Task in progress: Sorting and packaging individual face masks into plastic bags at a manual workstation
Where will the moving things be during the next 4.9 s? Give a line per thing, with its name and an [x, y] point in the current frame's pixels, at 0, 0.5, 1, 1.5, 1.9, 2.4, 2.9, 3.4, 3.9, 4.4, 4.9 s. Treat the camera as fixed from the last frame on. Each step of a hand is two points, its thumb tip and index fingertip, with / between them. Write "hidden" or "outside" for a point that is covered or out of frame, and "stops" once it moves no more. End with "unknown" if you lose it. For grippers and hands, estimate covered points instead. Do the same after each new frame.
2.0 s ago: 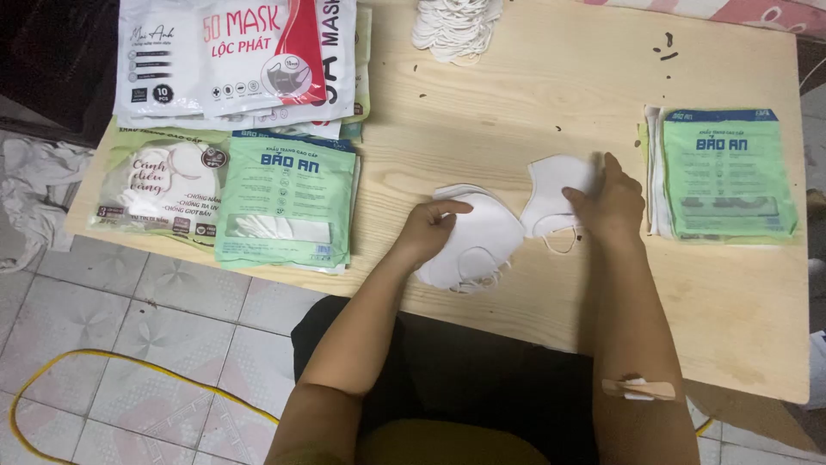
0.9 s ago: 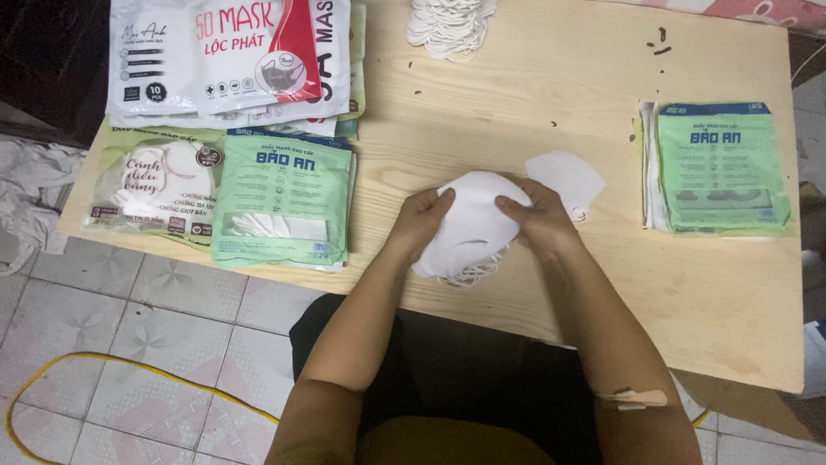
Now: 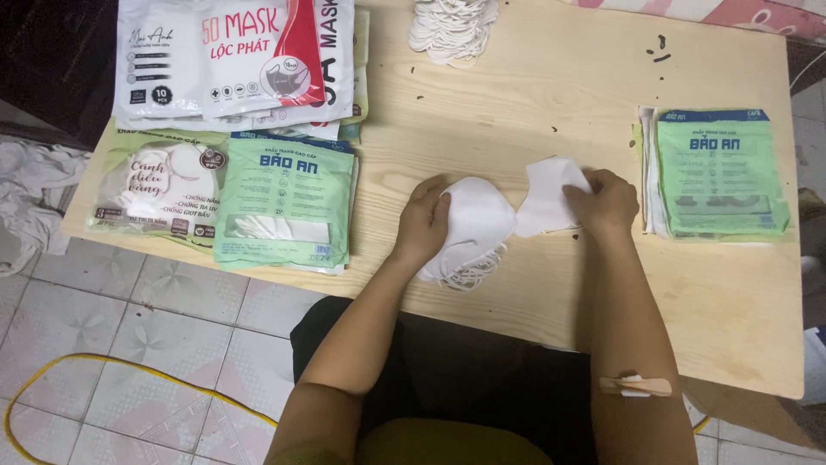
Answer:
stack of white masks: [462, 252] [455, 252] [460, 261] [445, 252] [492, 209] [520, 197] stops
white folded face mask: [472, 225] [460, 217] [473, 213] [486, 209] [497, 205] [531, 181] [540, 175] [474, 209] [451, 207] [449, 204] [435, 194]
white folded face mask: [550, 195] [526, 199] [468, 217] [414, 177] [399, 171] [455, 206] [447, 200] hidden hidden hidden hidden
left hand: [445, 194]/[450, 188] [439, 187]/[453, 185] [436, 191]/[452, 195] [379, 158]/[392, 149] [364, 161]/[376, 153] [421, 179]/[432, 174] [420, 179]/[431, 175] [434, 186]/[445, 184] [431, 183]/[441, 181] [422, 181]/[433, 178] [413, 177]/[425, 172]
right hand: [569, 190]/[583, 178] [552, 174]/[569, 142] [493, 195]/[514, 165] [433, 242]/[437, 213] [457, 241]/[452, 199] [538, 179]/[577, 141] [578, 154]/[586, 145] [506, 182]/[514, 176] [536, 168]/[538, 162] [535, 191]/[574, 147] [580, 158]/[582, 155]

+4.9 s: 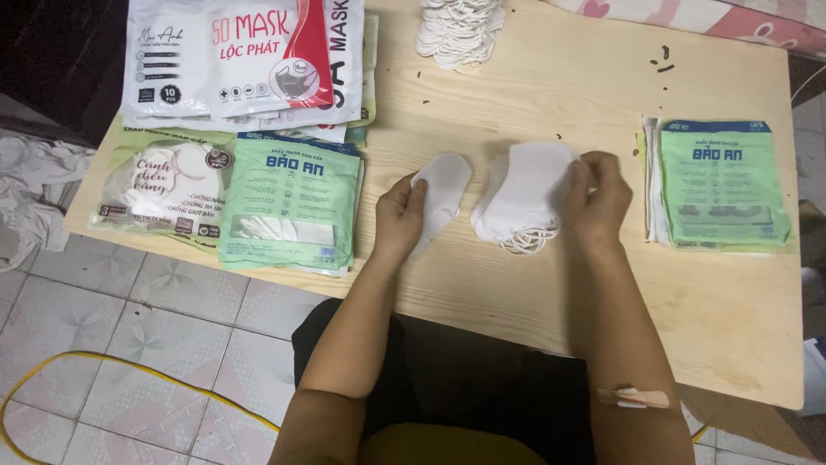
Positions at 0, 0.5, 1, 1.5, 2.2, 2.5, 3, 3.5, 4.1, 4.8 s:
stack of white masks: [519, 211] [519, 211] [523, 200] [538, 197] stops
white folded face mask: [532, 189] [470, 214] [451, 205] [448, 202] [461, 214] [447, 203] hidden hidden hidden hidden
white folded face mask: hidden [531, 167] [532, 188] [552, 186] [553, 188] [562, 186] [476, 215] [467, 217] [467, 221] [459, 216]
white folded face mask: hidden hidden hidden hidden hidden hidden [565, 178] [565, 178] [565, 178] [550, 191]
left hand: [417, 181]/[429, 175] [437, 189]/[447, 188] [423, 180]/[434, 180] [417, 181]/[426, 176] [436, 190]/[447, 188] [425, 184]/[437, 179] [435, 189]/[447, 188] [437, 190]/[448, 187] [445, 192]/[456, 189] [433, 190]/[442, 188]
right hand: [583, 165]/[586, 161] [520, 189]/[523, 181] [517, 186]/[518, 178] [525, 204]/[533, 186] [577, 177]/[600, 160] [594, 168]/[608, 159] [518, 188]/[523, 177] [506, 194]/[510, 186] [508, 195]/[511, 189] [563, 193]/[603, 162]

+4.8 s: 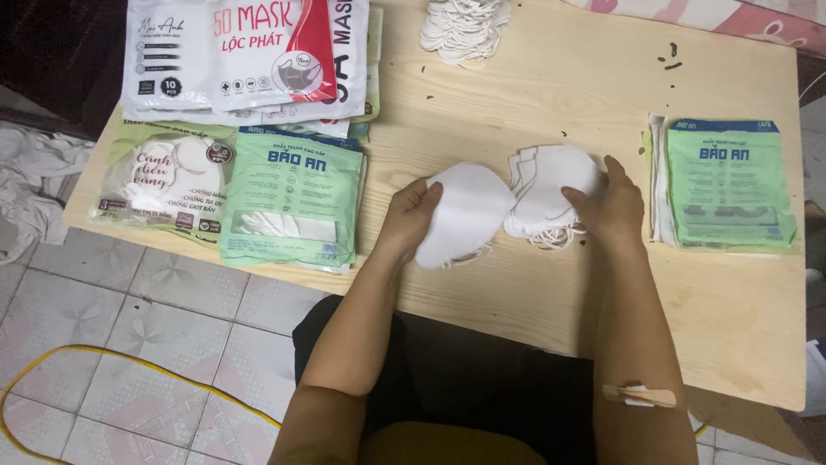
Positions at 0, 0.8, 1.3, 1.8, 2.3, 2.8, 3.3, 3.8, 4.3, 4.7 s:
white folded face mask: [555, 189] [483, 209] [461, 212] [459, 210] [455, 209] hidden hidden hidden hidden hidden
white folded face mask: hidden [550, 185] [550, 185] [550, 185] [549, 188] [471, 214] [461, 213] [462, 211] [454, 211] hidden
white folded face mask: hidden hidden hidden hidden hidden [565, 178] [565, 178] [551, 191] [548, 180] [472, 217]
right hand: [567, 191]/[608, 160] [525, 182]/[529, 177] [554, 173]/[557, 169] [563, 192]/[623, 149] [599, 166]/[606, 164] [531, 186]/[537, 180] [528, 183]/[526, 180] [562, 191]/[603, 162] [589, 165]/[598, 157] [504, 197]/[512, 181]

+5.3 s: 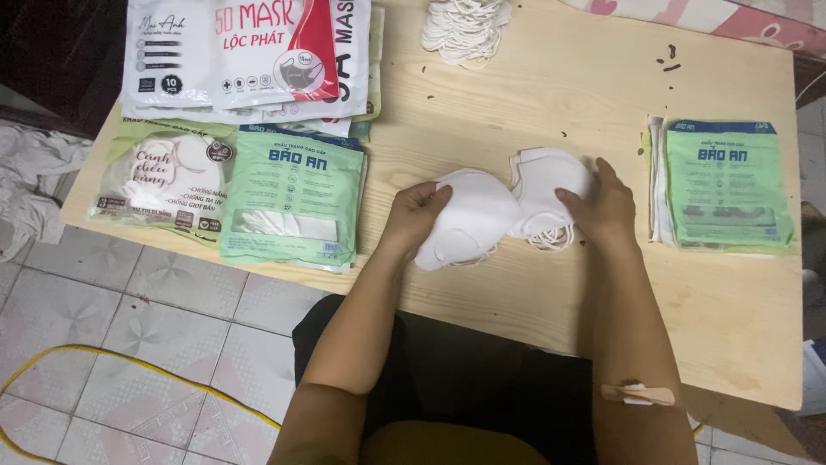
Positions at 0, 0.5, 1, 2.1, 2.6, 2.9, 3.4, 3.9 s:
white folded face mask: [552, 190] [549, 190] [545, 191] [469, 217] [466, 219] [459, 216] stops
white folded face mask: hidden hidden hidden [560, 178] [548, 192] [545, 191] [549, 189] [546, 195]
left hand: [450, 188]/[455, 191] [446, 188]/[452, 191] [442, 187]/[449, 191] [448, 188]/[457, 195] [450, 187]/[457, 190] [438, 183]/[444, 185] [440, 179]/[438, 173] [436, 181]/[445, 180]
right hand: [559, 191]/[600, 162] [580, 182]/[593, 171] [573, 188]/[590, 177] [506, 198]/[513, 186] [555, 193]/[593, 166] [565, 186]/[594, 162] [581, 172]/[600, 162] [594, 176]/[596, 168]

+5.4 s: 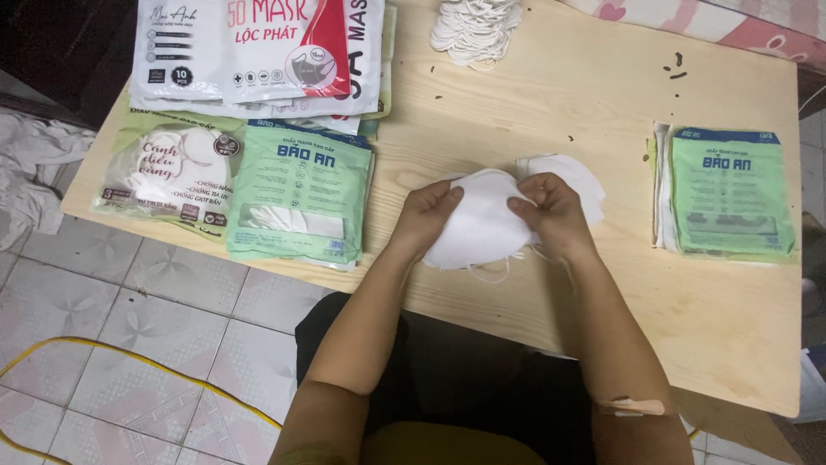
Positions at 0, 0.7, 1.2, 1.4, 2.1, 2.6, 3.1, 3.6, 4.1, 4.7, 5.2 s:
white folded face mask: [567, 183] [549, 198] [547, 199] [546, 204] [540, 216] [480, 229] [475, 212] [472, 219] [470, 221] hidden hidden
white folded face mask: hidden hidden hidden hidden hidden [568, 185] [554, 189] [557, 193] [557, 198] [484, 226] [472, 226]
left hand: [458, 187]/[468, 186] [450, 185]/[460, 184] [449, 187]/[458, 186] [449, 184]/[458, 185] [446, 187]/[454, 187] [468, 194]/[475, 193] [444, 182]/[452, 177] [443, 199]/[441, 169] [454, 190]/[459, 180] [459, 194]/[464, 199] [445, 192]/[450, 193]
right hand: [513, 201]/[523, 187] [561, 203]/[595, 172] [561, 201]/[583, 176] [559, 202]/[577, 185] [559, 188]/[570, 170] [497, 209]/[506, 193] [558, 201]/[585, 172] [559, 204]/[592, 172] [579, 183]/[581, 174] [549, 184]/[547, 178] [566, 199]/[606, 164]

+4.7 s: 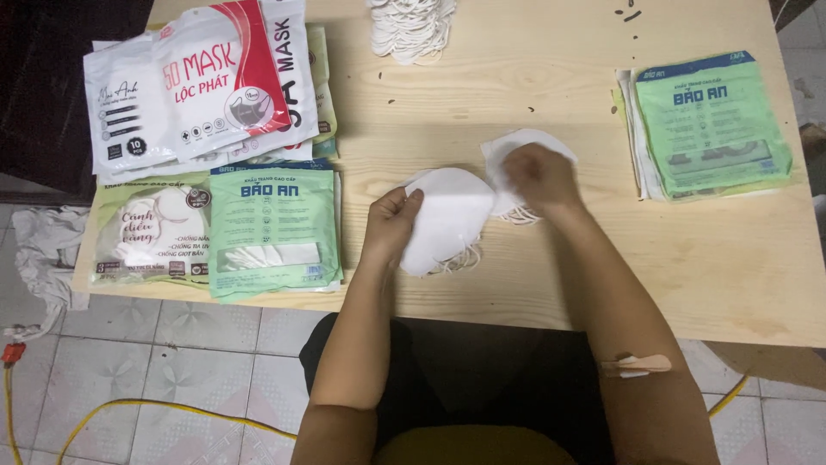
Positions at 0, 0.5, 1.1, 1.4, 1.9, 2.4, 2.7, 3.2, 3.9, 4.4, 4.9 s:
white folded face mask: [447, 217] [440, 219] [428, 223] hidden hidden hidden hidden hidden hidden hidden hidden
white folded face mask: [524, 164] [521, 167] [489, 183] [453, 211] [448, 213] [446, 218] [445, 218] hidden hidden hidden hidden
white folded face mask: hidden hidden hidden [532, 156] [521, 166] [520, 166] [536, 151] [456, 212] [449, 218] [447, 219] hidden
white folded face mask: hidden hidden hidden hidden hidden hidden hidden [530, 154] [521, 166] [540, 140] [458, 210]
right hand: [511, 159]/[509, 153] [534, 169]/[566, 124] [516, 152]/[521, 143] [482, 170]/[485, 166] [527, 156]/[544, 136] [538, 159]/[554, 137] [570, 130]/[579, 120] [486, 175]/[491, 166] [528, 168]/[555, 136] [577, 122]/[584, 118] [485, 173]/[489, 167]

